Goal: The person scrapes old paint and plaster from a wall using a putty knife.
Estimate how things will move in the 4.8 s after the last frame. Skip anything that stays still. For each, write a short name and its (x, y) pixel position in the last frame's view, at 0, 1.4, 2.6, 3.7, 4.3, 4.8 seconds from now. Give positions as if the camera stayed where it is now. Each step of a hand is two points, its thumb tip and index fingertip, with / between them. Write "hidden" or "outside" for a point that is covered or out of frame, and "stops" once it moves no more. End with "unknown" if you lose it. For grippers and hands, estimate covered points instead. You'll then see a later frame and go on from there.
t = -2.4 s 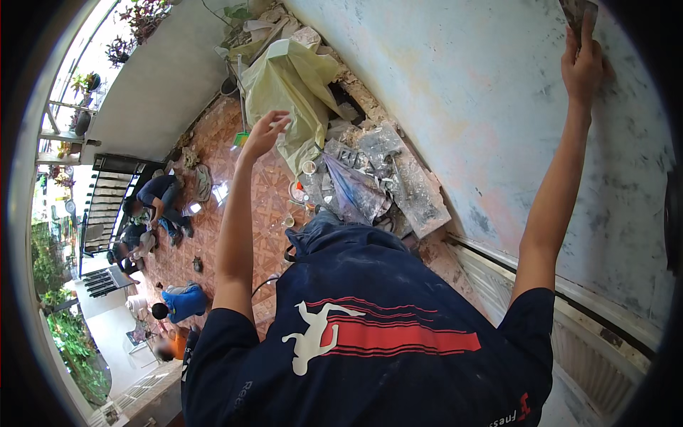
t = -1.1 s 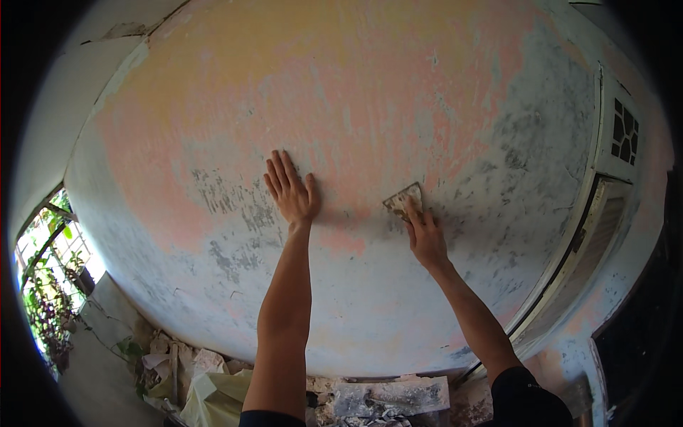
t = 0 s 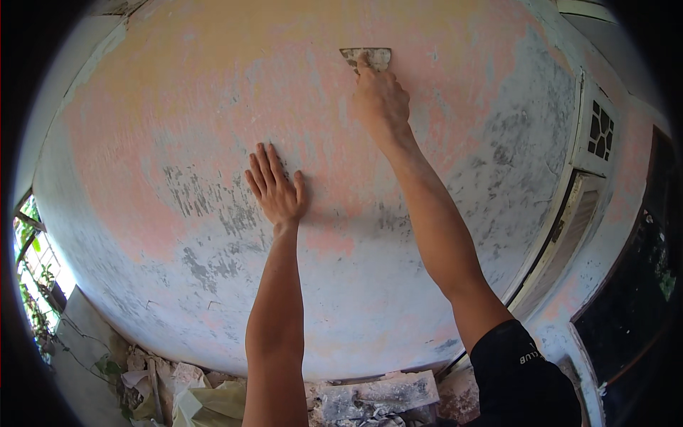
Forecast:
metal putty knife with wooden handle: (368, 60) (369, 66) (364, 55) (363, 44) (391, 78) (388, 75)
right hand: (365, 85)/(367, 58) (365, 95)/(363, 65) (363, 81)/(352, 55) (364, 67)/(353, 45) (405, 78)/(387, 84) (391, 86)/(398, 64)

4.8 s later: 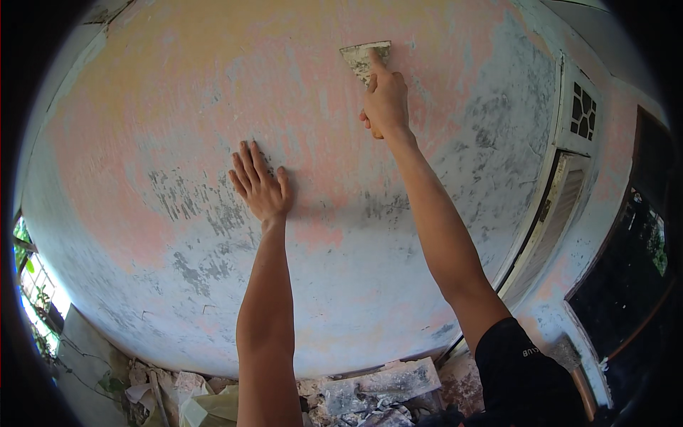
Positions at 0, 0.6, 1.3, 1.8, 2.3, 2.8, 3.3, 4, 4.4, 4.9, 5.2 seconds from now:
metal putty knife with wooden handle: (367, 64) (364, 44) (359, 38) (361, 24) (360, 28) (369, 20) (369, 13) (362, 17) (360, 4) (368, 12) (366, 9)
right hand: (371, 75)/(377, 53) (350, 57)/(354, 41) (346, 49)/(351, 37) (351, 36)/(354, 24) (350, 41)/(349, 30) (360, 27)/(362, 25) (359, 24)/(362, 21) (353, 27)/(357, 24) (356, 17)/(355, 11) (363, 27)/(349, 15) (361, 24)/(349, 13)

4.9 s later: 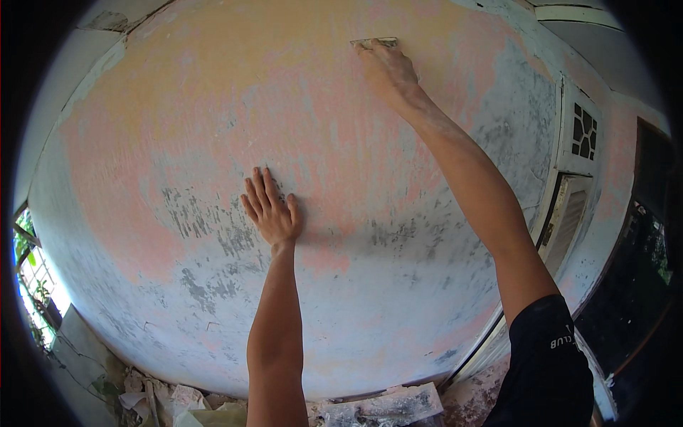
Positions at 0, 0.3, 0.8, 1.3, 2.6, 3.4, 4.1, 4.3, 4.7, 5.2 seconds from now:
metal putty knife with wooden handle: (376, 44) (374, 41) (372, 46) (372, 40) (363, 27) (370, 10) (375, 4) (377, 2) (445, 252) (427, 333)
right hand: (371, 59)/(358, 46) (369, 56)/(357, 45) (368, 62)/(357, 47) (365, 52)/(357, 40) (354, 39)/(353, 35) (357, 18)/(358, 18) outside/(352, 2) (378, 12)/(364, 10) (455, 269)/(443, 248) (448, 334)/(432, 337)

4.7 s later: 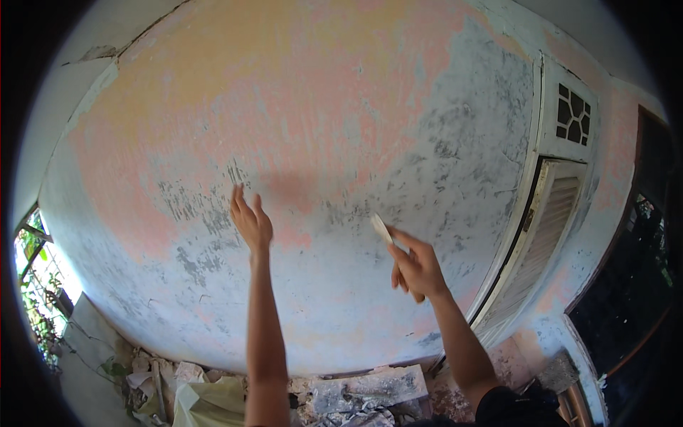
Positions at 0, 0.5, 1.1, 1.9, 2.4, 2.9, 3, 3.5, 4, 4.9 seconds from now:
metal putty knife with wooden handle: (383, 232) (376, 309) (402, 286) (423, 150) (407, 123) (407, 112) (407, 116) (412, 114) (411, 114) (410, 106)
left hand: (255, 197)/(240, 183) (371, 310)/(373, 308) (403, 288)/(402, 289) (338, 121)/(321, 92) (337, 120)/(329, 92) stops
right hand: (391, 248)/(383, 227) (394, 312)/(381, 313) (406, 312)/(409, 284) (423, 171)/(422, 148) (402, 139)/(402, 116) (401, 128)/(404, 110) (400, 133)/(404, 115) (403, 129)/(404, 111) (414, 141)/(399, 110) (410, 132)/(397, 99)

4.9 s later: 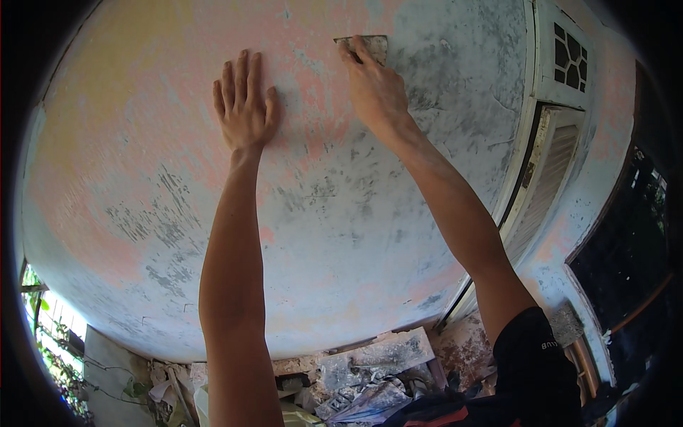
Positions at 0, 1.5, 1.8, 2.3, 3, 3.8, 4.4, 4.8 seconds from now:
metal putty knife with wooden handle: (365, 49) (364, 48) (362, 34) (361, 32) (367, 27) (370, 22) (384, 34) (383, 29)
right hand: (371, 82)/(346, 44) (363, 77)/(347, 44) (362, 59)/(342, 27) (367, 57)/(344, 25) (365, 53)/(350, 24) (372, 47)/(354, 18) (393, 59)/(368, 28) (383, 52)/(367, 25)

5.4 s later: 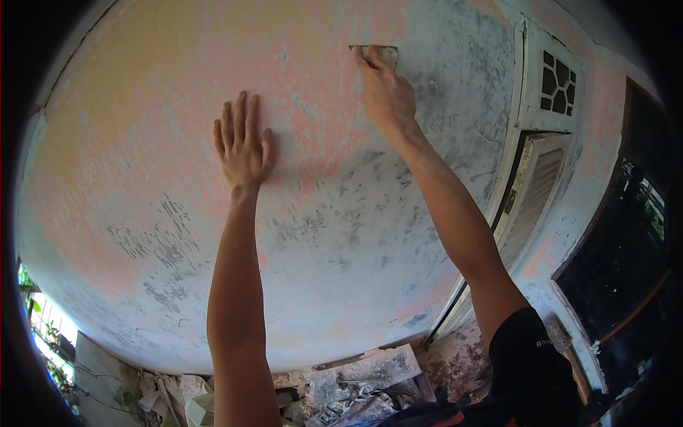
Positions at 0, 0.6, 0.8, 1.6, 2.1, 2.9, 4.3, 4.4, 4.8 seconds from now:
metal putty knife with wooden handle: (376, 57) (356, 29) (355, 31) (350, 30) (348, 16) outside outside outside outside
right hand: (378, 82)/(362, 53) (361, 53)/(338, 26) (353, 57)/(338, 32) (349, 55)/(336, 34) (344, 36)/(331, 18) (341, 18)/(334, 12) outside (332, 3)/outside outside

